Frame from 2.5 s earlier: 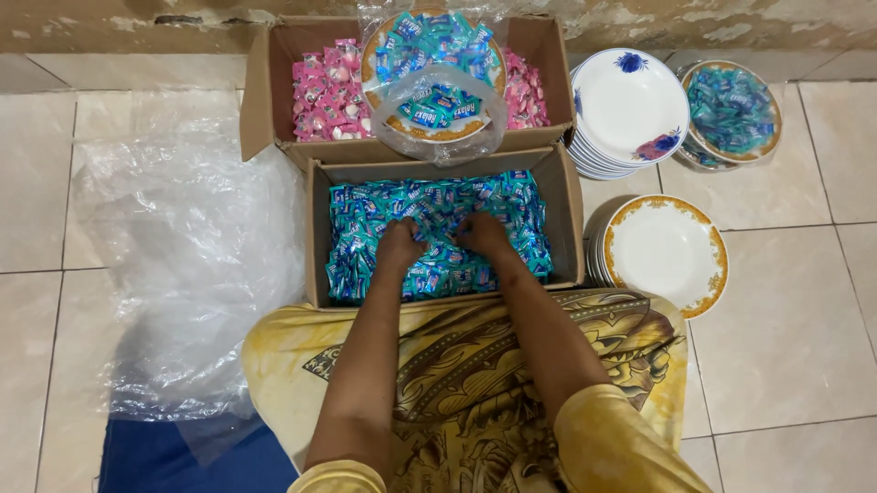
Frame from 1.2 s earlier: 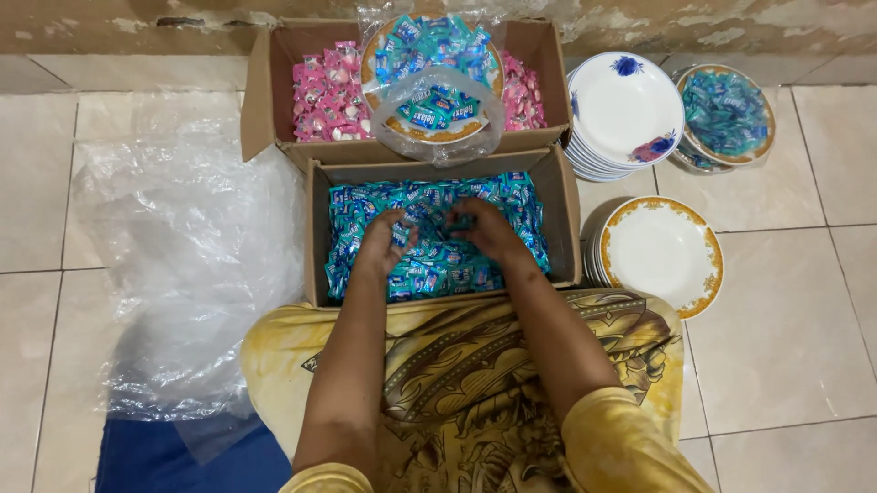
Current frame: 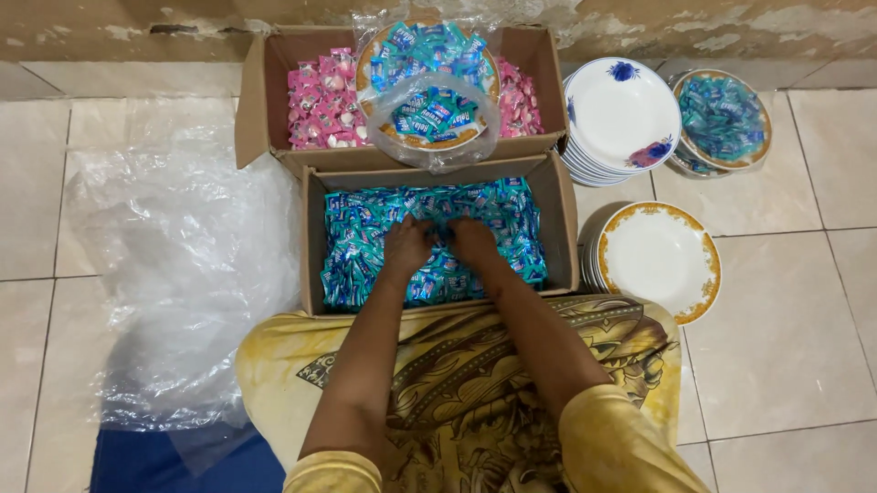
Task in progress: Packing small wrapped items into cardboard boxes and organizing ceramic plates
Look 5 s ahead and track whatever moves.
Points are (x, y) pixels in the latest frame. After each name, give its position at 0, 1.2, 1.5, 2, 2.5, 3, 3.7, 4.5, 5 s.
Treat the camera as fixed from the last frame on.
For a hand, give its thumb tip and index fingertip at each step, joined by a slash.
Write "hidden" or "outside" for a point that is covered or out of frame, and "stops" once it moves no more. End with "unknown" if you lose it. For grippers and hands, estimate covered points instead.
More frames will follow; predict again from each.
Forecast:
handful of blue wrapped candies: (441, 233) (442, 234) (449, 233) (461, 208) (445, 232) (460, 212) (466, 204) (466, 217) (464, 219)
left hand: (434, 236)/(431, 226) (435, 241)/(428, 228) (406, 224)/(398, 220) (399, 200)/(407, 185) (443, 240)/(432, 226) (412, 214)/(410, 201) (400, 193)/(407, 186) (419, 218)/(418, 211) (404, 215)/(406, 203)
right hand: (449, 237)/(446, 231) (452, 241)/(453, 231) (453, 245)/(455, 241) (485, 185)/(460, 182) (451, 238)/(447, 225) (480, 195)/(460, 198) (472, 183)/(461, 184) (453, 217)/(454, 210) (455, 210)/(454, 208)

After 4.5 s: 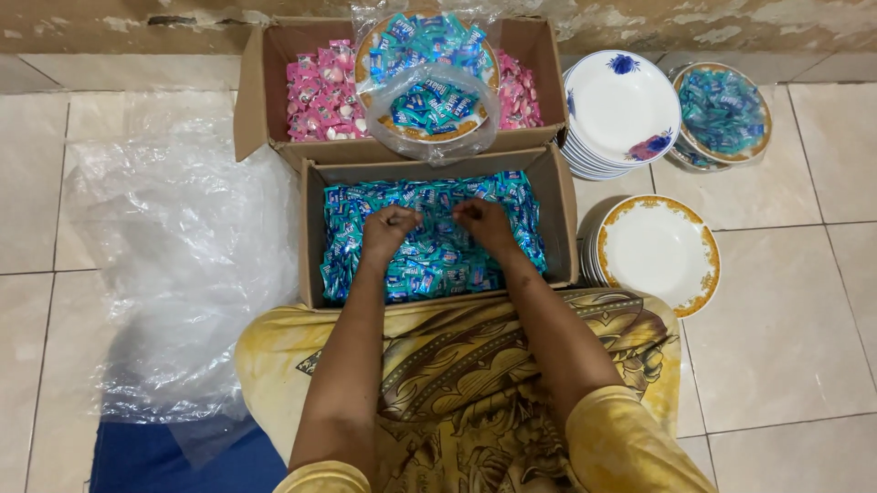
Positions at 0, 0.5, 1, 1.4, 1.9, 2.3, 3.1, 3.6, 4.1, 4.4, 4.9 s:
handful of blue wrapped candies: (466, 215) (464, 217) (466, 209) (444, 229) (481, 204) (443, 222) (465, 186) (425, 109) hidden hidden hidden
left hand: (418, 216)/(418, 210) (404, 213)/(405, 201) (412, 206)/(413, 192) (418, 219)/(424, 207) (397, 199)/(410, 187) (428, 215)/(422, 204) (418, 177)/(416, 176) (394, 146)/(409, 132) (395, 221)/(403, 210) (417, 229)/(420, 219) (411, 219)/(406, 203)
right hand: (452, 215)/(454, 208) (455, 208)/(454, 206) (459, 191)/(457, 194) (437, 239)/(447, 232) (495, 182)/(477, 178) (441, 225)/(441, 216) (473, 170)/(471, 182) (452, 120)/(441, 110) (429, 133)/(422, 136) (456, 237)/(454, 231) (464, 213)/(456, 201)

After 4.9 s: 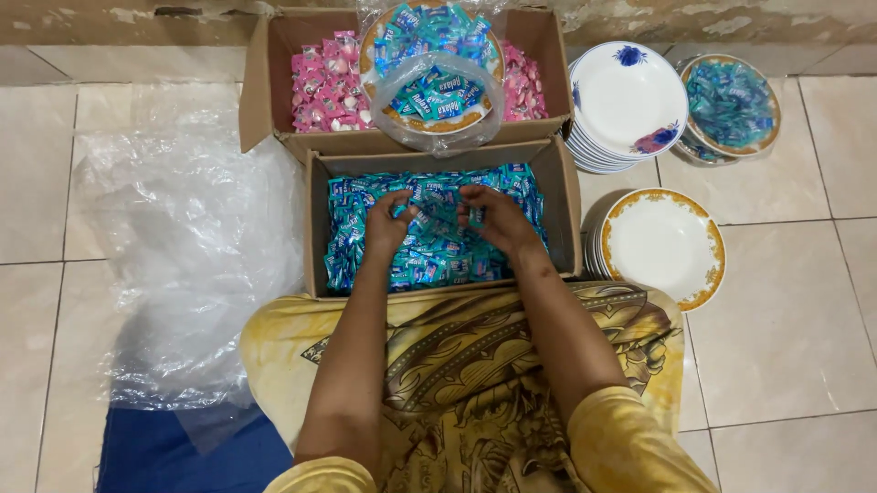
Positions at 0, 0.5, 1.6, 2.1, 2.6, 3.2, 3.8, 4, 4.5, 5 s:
handful of blue wrapped candies: (471, 215) (455, 232) (455, 223) (459, 216) (478, 213) (465, 232) (437, 79) (432, 91) hidden hidden
left hand: (416, 209)/(412, 192) (397, 218)/(407, 204) (421, 227)/(419, 224) (410, 218)/(420, 209) (408, 213)/(403, 197) (403, 224)/(412, 217) (408, 69)/(410, 61) (394, 118)/(404, 110) (434, 239)/(429, 229) (420, 209)/(423, 202)
right hand: (469, 202)/(462, 190) (448, 245)/(453, 238) (454, 226)/(457, 223) (459, 214)/(457, 210) (490, 184)/(465, 188) (454, 215)/(460, 219) (474, 63)/(469, 62) (478, 105)/(474, 86) (457, 236)/(453, 230) (463, 203)/(457, 203)

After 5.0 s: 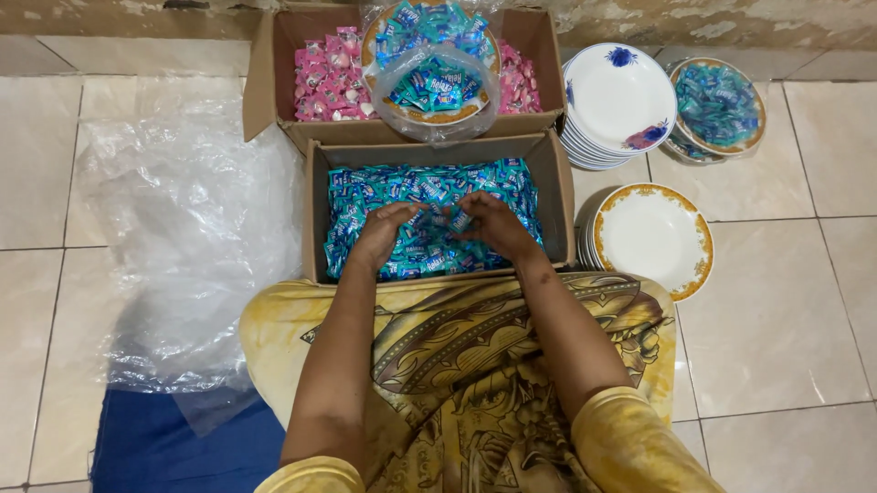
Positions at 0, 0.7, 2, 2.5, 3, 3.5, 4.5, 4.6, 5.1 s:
handful of blue wrapped candies: (459, 219) (477, 206) (456, 200) (460, 211) (460, 213) (434, 85) (436, 95) hidden hidden
left hand: (417, 208)/(420, 201) (390, 209)/(401, 192) (419, 206)/(422, 207) (416, 204)/(419, 207) (407, 206)/(405, 202) (423, 83)/(405, 65) (404, 212)/(403, 197) (407, 218)/(407, 205) (399, 186)/(412, 178)
right hand: (460, 202)/(454, 202) (483, 194)/(473, 176) (471, 178)/(447, 175) (463, 198)/(459, 196) (456, 200)/(461, 203) (453, 84)/(461, 64) (441, 209)/(434, 201) (442, 226)/(437, 211) (490, 177)/(467, 164)

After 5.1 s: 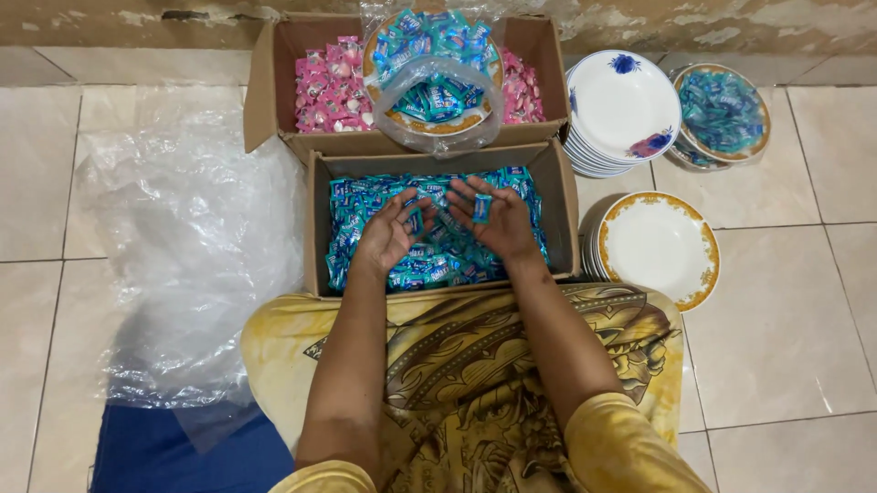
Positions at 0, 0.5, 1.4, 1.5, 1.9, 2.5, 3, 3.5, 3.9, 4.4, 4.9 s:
handful of blue wrapped candies: (477, 208) (446, 234) (443, 228) (444, 223) (458, 223) (442, 108) (439, 110) hidden hidden hidden hidden
handful of blue wrapped candies: hidden hidden hidden hidden hidden hidden hidden (393, 206) (444, 228) (402, 208) (441, 236)
left hand: (401, 200)/(414, 191) (448, 250)/(439, 237) (455, 240)/(442, 229) (450, 245)/(437, 231) (418, 215)/(409, 211) (417, 129)/(415, 108) (428, 243)/(425, 226) (400, 212)/(402, 187) (444, 241)/(432, 225) (390, 201)/(407, 197) (434, 244)/(418, 230)
right hand: (494, 191)/(470, 179) (451, 234)/(455, 230) (443, 216)/(444, 207) (443, 230)/(442, 213) (462, 202)/(460, 205) (474, 109)/(477, 92) (446, 251)/(448, 238) (495, 201)/(469, 191) (466, 216)/(472, 221) (496, 192)/(472, 192) (443, 244)/(461, 237)

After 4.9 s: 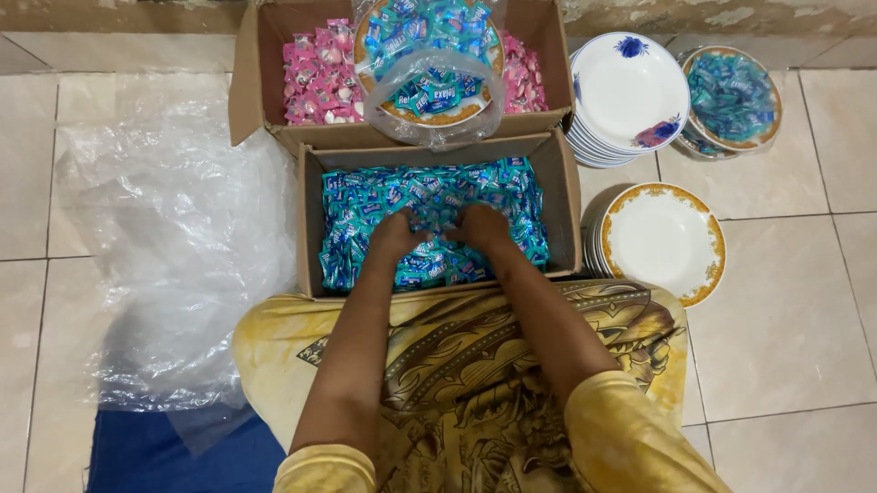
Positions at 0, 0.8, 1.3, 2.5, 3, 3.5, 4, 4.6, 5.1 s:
handful of blue wrapped candies: (438, 227) (439, 88) (431, 82) hidden hidden hidden hidden hidden hidden
handful of blue wrapped candies: hidden hidden hidden hidden (483, 197) (437, 224) (474, 199) (438, 220) (456, 212)
left hand: (432, 236)/(415, 220) (409, 69)/(413, 77) (393, 196)/(397, 181) (420, 217)/(417, 213) (394, 197)/(396, 187) (415, 227)/(413, 230) (388, 191)/(394, 180) (412, 220)/(406, 214) (408, 210)/(410, 201)
right hand: (441, 235)/(459, 228) (472, 56)/(460, 67) (425, 108)/(417, 99) (459, 217)/(458, 189) (482, 172)/(477, 182) (436, 228)/(435, 220) (487, 176)/(467, 175) (432, 230)/(440, 221) (468, 210)/(452, 190)

